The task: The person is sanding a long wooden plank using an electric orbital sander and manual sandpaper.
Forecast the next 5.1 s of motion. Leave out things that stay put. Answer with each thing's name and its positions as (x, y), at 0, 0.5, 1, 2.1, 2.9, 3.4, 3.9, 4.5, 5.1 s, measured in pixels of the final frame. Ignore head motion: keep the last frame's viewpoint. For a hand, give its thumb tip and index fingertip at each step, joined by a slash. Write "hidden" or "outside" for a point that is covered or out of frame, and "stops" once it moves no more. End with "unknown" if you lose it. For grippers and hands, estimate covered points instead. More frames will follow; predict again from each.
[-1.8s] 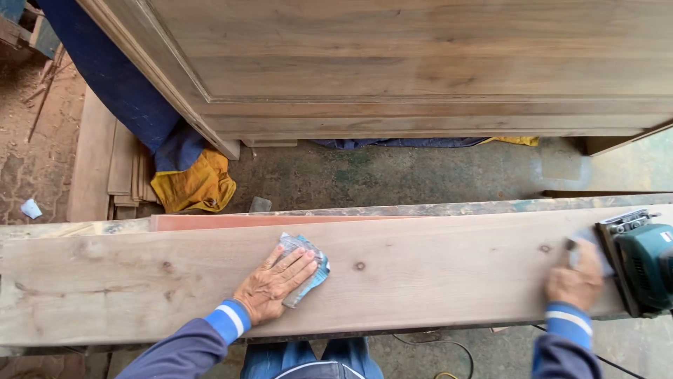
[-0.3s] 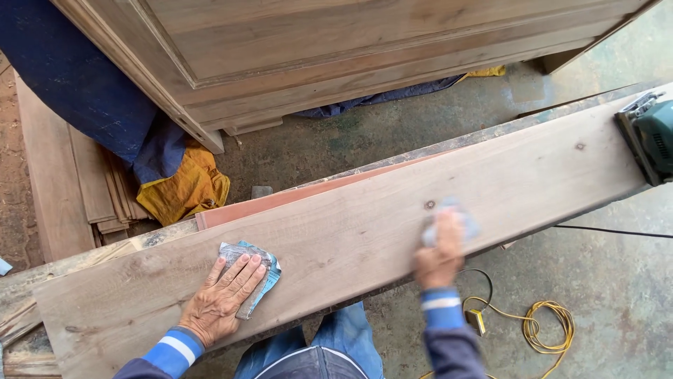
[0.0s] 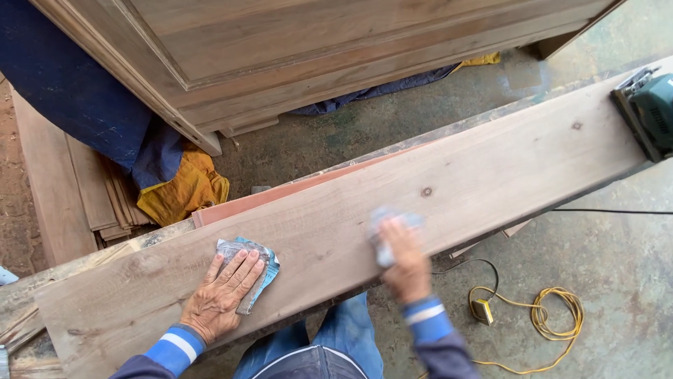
worn blue-backed sandpaper piece: (250, 272) (245, 270) (245, 274) (535, 170) (158, 320) (156, 307) (150, 310) (133, 315) (119, 305)
pale gray sandpaper piece: (393, 234) (351, 282) (321, 302) (608, 160) (413, 187) (257, 213) (467, 183) (406, 250) (305, 279)
left hand: (249, 295)/(261, 262) (243, 292)/(258, 260) (248, 300)/(264, 265) (527, 194)/(553, 162) (193, 303)/(155, 301) (196, 291)/(153, 288) (188, 293)/(147, 292) (178, 306)/(127, 300) (159, 295)/(116, 287)
right hand: (390, 247)/(383, 225) (349, 279)/(351, 263) (313, 313)/(312, 292) (597, 169)/(604, 152) (423, 207)/(394, 195) (277, 224)/(239, 222) (475, 211)/(460, 205) (421, 265)/(398, 270) (333, 287)/(297, 297)

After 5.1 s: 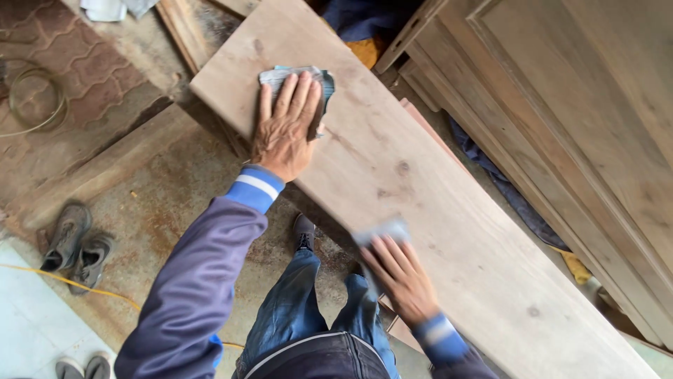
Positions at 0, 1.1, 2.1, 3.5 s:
worn blue-backed sandpaper piece: (299, 93) (421, 218) (416, 220) (420, 223)
pale gray sandpaper piece: (382, 244) (506, 374) outside (613, 340)
left hand: (319, 122)/(315, 82) (435, 246)/(442, 212) (427, 243)/(432, 212) (431, 248)/(435, 215)
right hand: (385, 273)/(366, 246) outside/(492, 374) outside (586, 340)/(624, 333)

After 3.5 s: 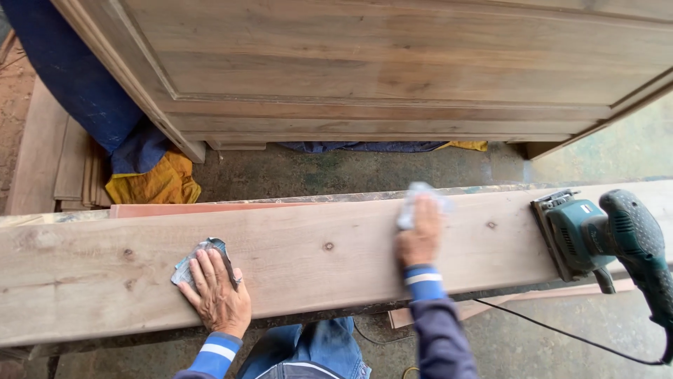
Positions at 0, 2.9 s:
worn blue-backed sandpaper piece: (204, 266) (304, 284)
teal electric orbital sander: (585, 234) (384, 238)
left hand: (238, 272)/(211, 250) (292, 317)/(295, 288)
right hand: (412, 222)/(421, 195) (411, 311)/(402, 273)

